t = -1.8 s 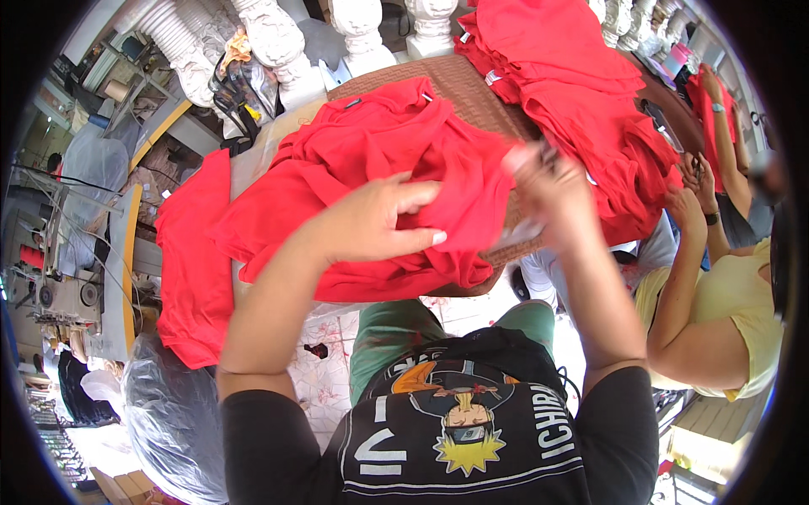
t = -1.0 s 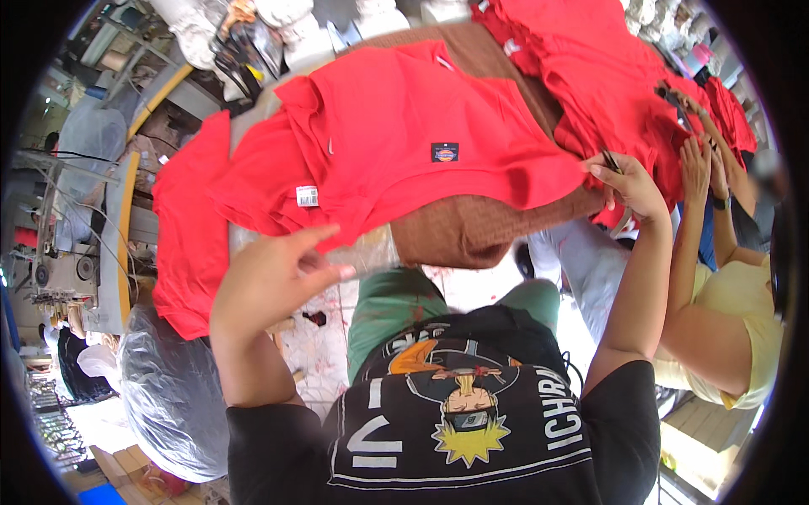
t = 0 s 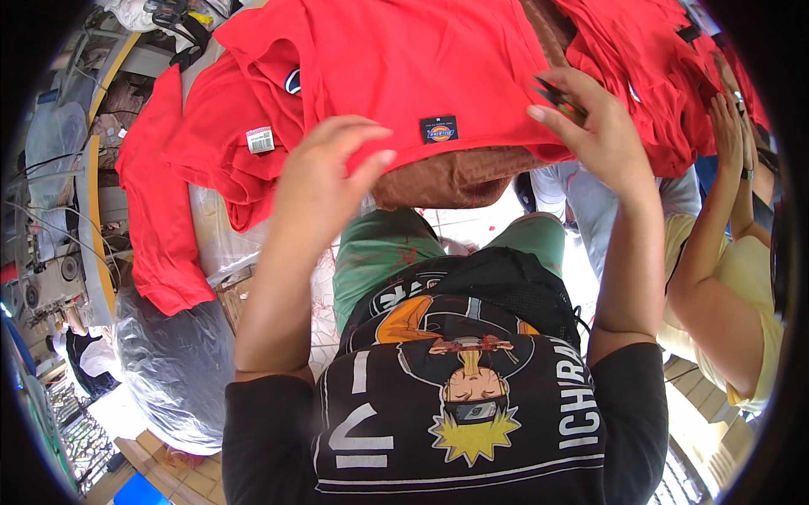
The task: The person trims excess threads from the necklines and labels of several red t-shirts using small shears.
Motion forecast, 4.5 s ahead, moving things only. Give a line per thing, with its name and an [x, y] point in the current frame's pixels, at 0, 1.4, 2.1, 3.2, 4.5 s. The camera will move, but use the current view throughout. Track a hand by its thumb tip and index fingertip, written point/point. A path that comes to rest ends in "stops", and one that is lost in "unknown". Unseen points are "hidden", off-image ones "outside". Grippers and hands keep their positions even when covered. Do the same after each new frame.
red t-shirt: [411, 69] [408, 76] [409, 77] [429, 74] [417, 47]
small thread snips: [562, 101] [456, 138] [455, 143] [597, 129] [607, 108]
left hand: [383, 158]/[376, 131] [422, 144]/[414, 137] [411, 138]/[405, 137] [512, 160]/[514, 144] [382, 130]/[394, 102]
right hand: [538, 111]/[544, 84] [450, 148]/[445, 135] [449, 154]/[444, 138] [581, 146]/[574, 115] [580, 106]/[579, 103]

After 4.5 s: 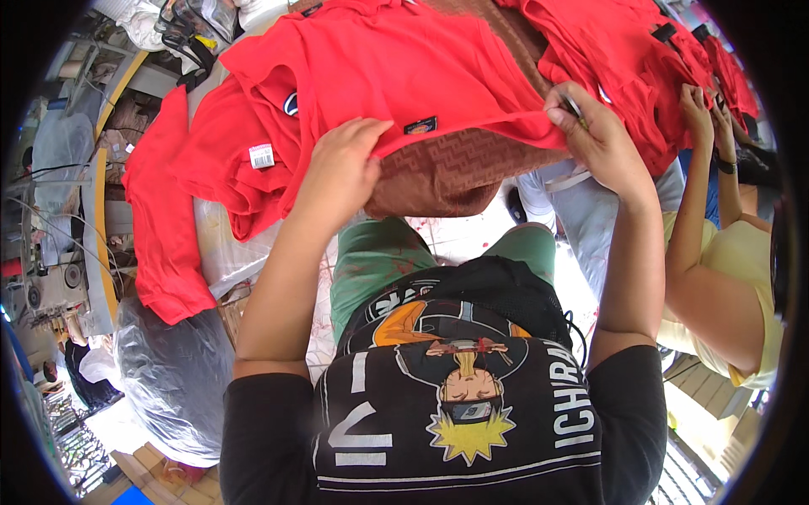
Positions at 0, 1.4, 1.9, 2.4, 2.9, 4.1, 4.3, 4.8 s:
red t-shirt: [398, 69] [403, 70] [404, 82] stops
small thread snips: [574, 111] hidden [499, 149] [472, 144] [467, 142] [452, 165] [469, 154] [501, 139]
left hand: [372, 146]/[381, 121] [358, 150]/[358, 145] [412, 183]/[411, 166] [409, 168]/[417, 142] [425, 163]/[425, 152] [417, 153]/[426, 163] [435, 199]/[444, 190] [440, 204]/[440, 169]
right hand: [548, 112]/[548, 110] [603, 48]/[601, 49] [482, 156]/[473, 157] [450, 148]/[441, 137] [442, 146]/[446, 140] [461, 174]/[465, 160] [476, 162]/[484, 151] [489, 149]/[496, 124]

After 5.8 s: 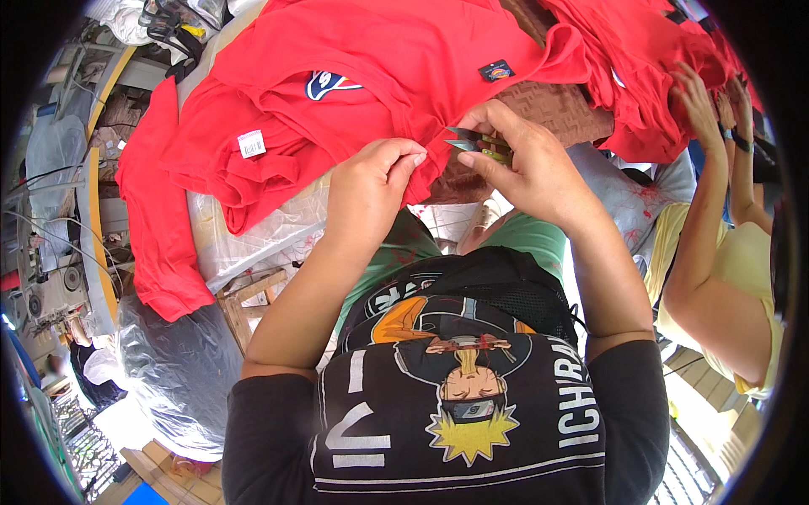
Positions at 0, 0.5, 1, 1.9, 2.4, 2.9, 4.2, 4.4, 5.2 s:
small thread snips: [480, 144] [462, 160] [513, 135] [493, 197] [483, 193] hidden [492, 178] [490, 177] [484, 178]
left hand: [416, 157]/[416, 149] [425, 164]/[424, 155] [397, 223]/[413, 208] [409, 230]/[408, 212] [442, 202]/[443, 206] [404, 219]/[387, 205] [433, 175]/[442, 160] [435, 182]/[441, 165] [442, 178]/[439, 165]
right hand: [465, 163]/[469, 138] [467, 169]/[467, 150] [500, 145]/[506, 122] [501, 210]/[492, 200] [488, 207]/[471, 186] [447, 160]/[480, 183] [465, 191]/[463, 175] stops

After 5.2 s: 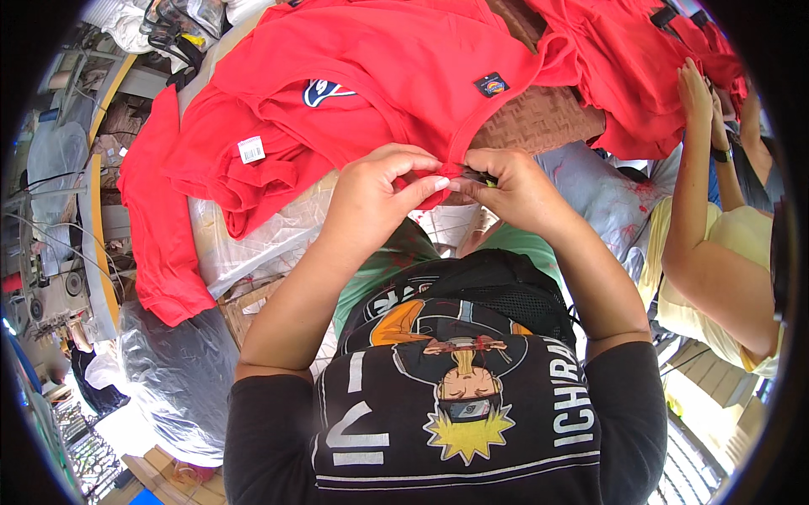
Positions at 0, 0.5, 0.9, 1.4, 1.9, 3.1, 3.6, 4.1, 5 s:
small thread snips: [478, 177] [475, 168] [506, 152] [475, 164] [464, 165] [490, 149] [488, 154] [485, 159] [481, 155]
left hand: [436, 177]/[434, 165] [434, 158]/[435, 158] [425, 150]/[427, 153] [435, 156]/[430, 153] [439, 157]/[434, 151] [434, 171]/[430, 144] [429, 162]/[432, 148] [430, 167]/[433, 159] [425, 167]/[430, 149]
right hand: [454, 191]/[459, 175] [446, 183]/[444, 180] [476, 171]/[481, 133] [472, 174]/[474, 155] [465, 174]/[469, 158] [463, 161]/[455, 144] [458, 165]/[453, 153] [458, 170]/[453, 155] [450, 164]/[452, 161]

